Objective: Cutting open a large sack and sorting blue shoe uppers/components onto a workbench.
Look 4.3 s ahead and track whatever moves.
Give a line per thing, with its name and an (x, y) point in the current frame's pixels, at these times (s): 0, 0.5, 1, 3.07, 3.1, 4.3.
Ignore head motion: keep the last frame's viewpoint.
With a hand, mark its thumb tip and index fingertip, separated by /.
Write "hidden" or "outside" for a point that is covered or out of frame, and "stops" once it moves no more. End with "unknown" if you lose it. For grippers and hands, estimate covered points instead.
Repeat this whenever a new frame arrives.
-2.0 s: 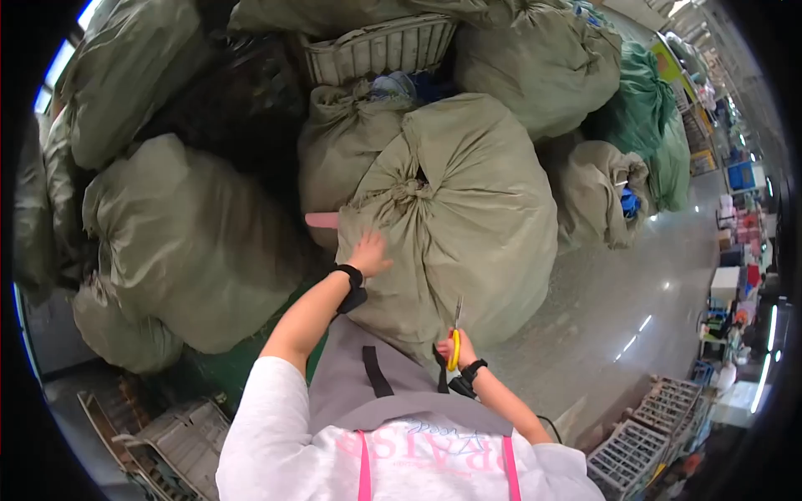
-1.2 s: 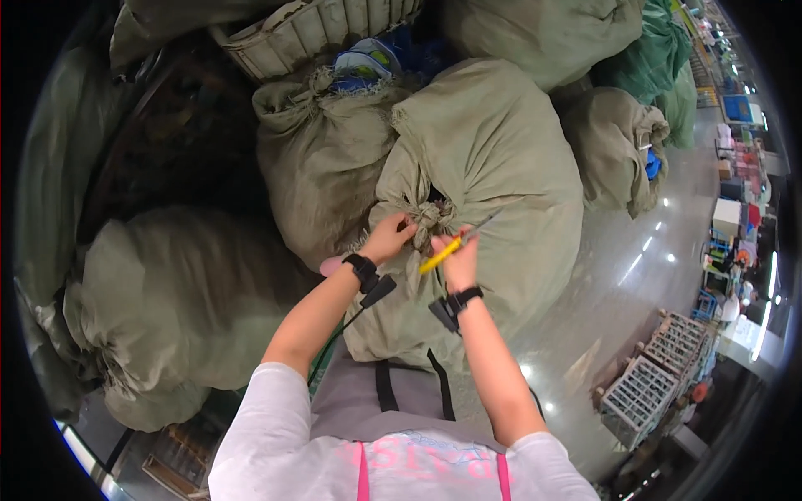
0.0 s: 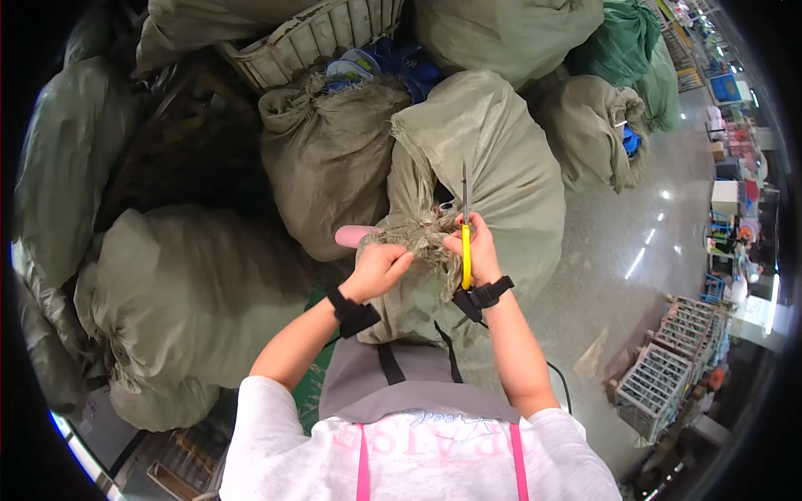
yellow and red scissors: (466, 233) (484, 285) (480, 300) (494, 243) (495, 244) (586, 299)
large olive woven sack with pink tag: (466, 207) (513, 232) (506, 265) (492, 223) (492, 224) (453, 229)
left hand: (412, 255)/(398, 266) (427, 303)/(413, 306) (399, 306)/(400, 342) (437, 197)/(433, 187) (433, 191)/(428, 184) (256, 250)/(256, 245)
right hand: (445, 239)/(458, 221) (458, 280)/(468, 265) (458, 287)/(470, 271) (477, 236)/(488, 228) (477, 236)/(488, 228) (584, 294)/(594, 280)

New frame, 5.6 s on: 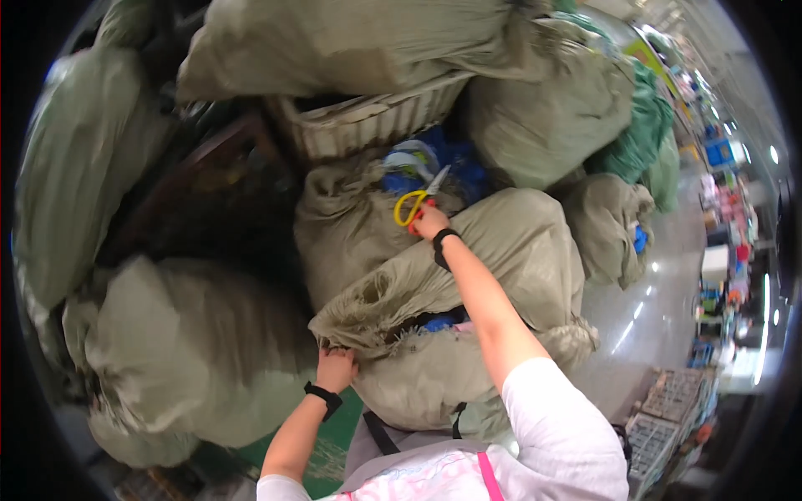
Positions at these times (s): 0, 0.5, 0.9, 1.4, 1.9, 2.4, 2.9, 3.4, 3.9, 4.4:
large olive woven sack with pink tag: (457, 313) (495, 315) (507, 344) (495, 349) (490, 349) (487, 360) (486, 370) (479, 374) (460, 366) (474, 367)
left hand: (355, 367)/(350, 356) (423, 386)/(417, 354) (434, 404)/(436, 401) (406, 459)/(401, 457) (453, 437)/(459, 422) (411, 409)/(384, 384) (382, 465)/(382, 459) (421, 407)/(407, 396) (342, 408)/(327, 393) (423, 428)/(421, 410)
right hand: (413, 219)/(416, 210) (465, 353)/(459, 336) (484, 416)/(483, 405) (526, 382)/(540, 365) (537, 391)/(538, 385) (466, 403)/(465, 397) (475, 454)/(469, 446) (461, 420)/(461, 405) (473, 419)/(469, 402) (434, 440)/(434, 433)

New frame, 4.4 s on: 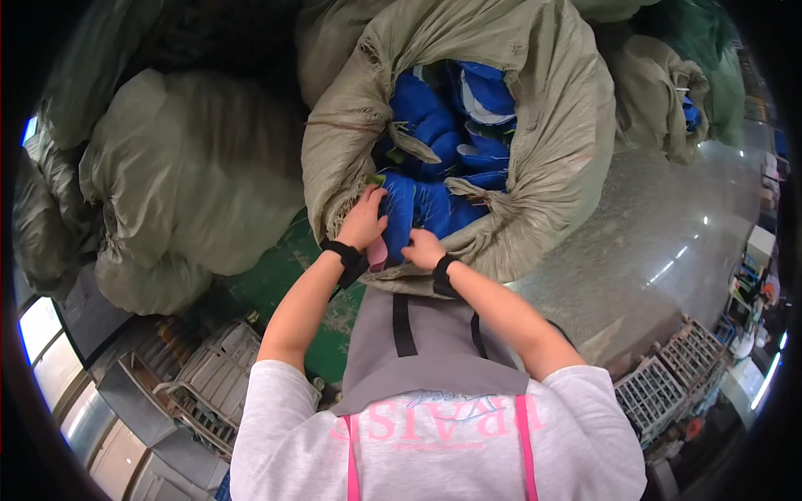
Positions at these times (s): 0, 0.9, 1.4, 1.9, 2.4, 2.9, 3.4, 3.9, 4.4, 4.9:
large olive woven sack with pink tag: (457, 144) (467, 130) (521, 132) (485, 124) (485, 124) (485, 124) (485, 124) hidden hidden hidden
bundle of blue shoe uppers: (414, 213) (578, 248) (693, 269) (613, 382) (492, 409) (505, 414) (536, 431) (531, 453) hidden hidden
bundle of blue shoe uppers: hidden hidden (511, 188) (511, 188) (533, 216) (674, 458) (636, 409) (596, 453) (566, 483) (581, 485)
left hand: (384, 217)/(384, 189) (324, 173)/(324, 169) (465, 275)/(475, 263) (494, 179)/(508, 159) (518, 220)/(513, 208) (696, 449)/(713, 413) (645, 403)/(645, 398) (592, 455)/(592, 449) (573, 479)/(569, 476) (574, 491)/(574, 488)
right hand: (403, 249)/(406, 242) (676, 364)/(684, 323) unknown

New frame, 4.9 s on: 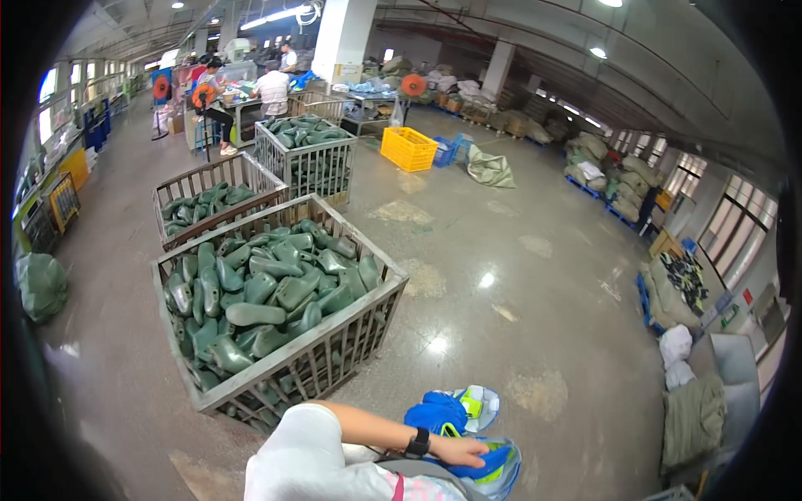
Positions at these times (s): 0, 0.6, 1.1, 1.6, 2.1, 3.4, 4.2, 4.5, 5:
bundle of blue shoe uppers: hidden hidden (502, 255) (474, 213) (456, 186) (407, 131) hidden hidden hidden
bundle of blue shoe uppers: (461, 438) (482, 267) (426, 229) (397, 223) (398, 195) (375, 113) (384, 78) (380, 75) (368, 90)
left hand: (483, 464)/(479, 459) (495, 264)/(493, 270) (418, 234)/(414, 238) (400, 229)/(395, 228) (392, 199)/(388, 203) (372, 110)/(372, 111) (377, 80)/(376, 80) (374, 78)/(374, 77) (359, 93)/(357, 91)
right hand: (504, 446)/(498, 450) (532, 309)/(529, 316) (505, 251)/(502, 258) (479, 207)/(476, 213) (462, 172)/(464, 176) (403, 140)/(404, 143) (380, 97)/(377, 99) (379, 96)/(377, 98) (375, 102)/(374, 103)

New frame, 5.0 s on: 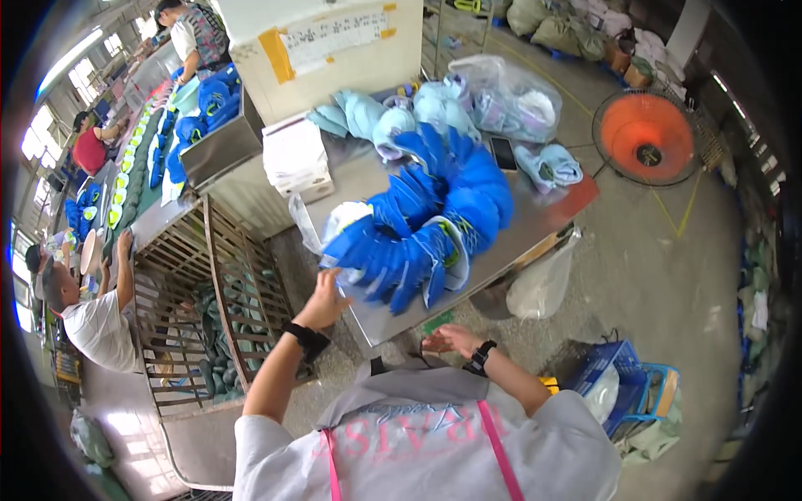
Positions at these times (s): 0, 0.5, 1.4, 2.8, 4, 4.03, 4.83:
bundle of blue shoe uppers: (420, 225) (418, 222) (403, 237) (434, 227) (427, 245) (428, 242) (436, 235)
left hand: (349, 298)/(339, 269) (466, 322)/(475, 293) (359, 326)/(354, 304) (404, 237)/(405, 190) (391, 254)/(386, 252) (393, 253)/(388, 250) (434, 208)/(442, 193)
right hand: (446, 322)/(438, 324) (454, 219)/(446, 216) (463, 256)/(445, 244) (481, 185)/(484, 183) (431, 217)/(419, 197) (433, 211)/(422, 192) (459, 182)/(460, 174)

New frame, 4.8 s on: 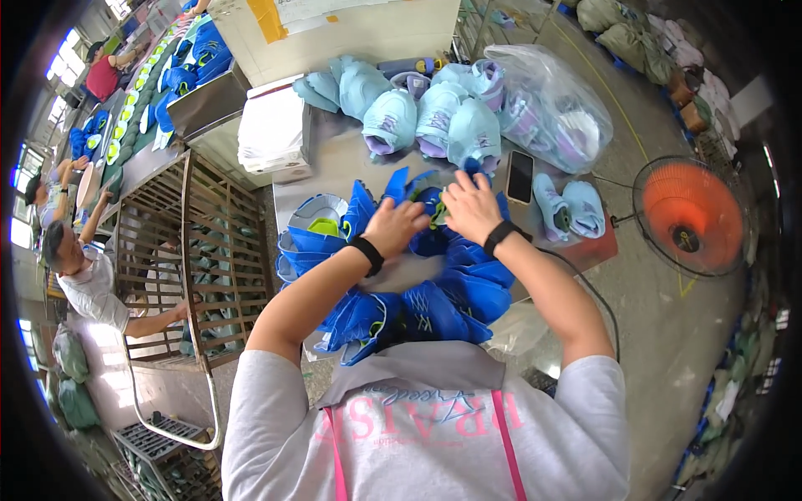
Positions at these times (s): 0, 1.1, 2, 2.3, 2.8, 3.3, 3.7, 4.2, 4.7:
bundle of blue shoe uppers: (401, 269) (414, 258) (405, 252) (399, 259) (401, 258) (392, 251) (393, 244) (397, 235) (387, 243)
left hand: (410, 233)/(425, 216) (415, 195)/(416, 188) (413, 225)/(413, 194) (383, 223)/(373, 218) (420, 220)/(413, 218) (375, 209)/(373, 225) (381, 233)/(378, 229) (376, 214)/(374, 220) (394, 206)/(387, 207)
right hand: (448, 212)/(452, 201) (483, 218)/(480, 193) (452, 224)/(456, 213) (461, 223)/(463, 216) (446, 206)/(440, 201) (430, 237)/(426, 205) (405, 242)/(398, 239) (479, 196)/(482, 182) (520, 208)/(523, 198)

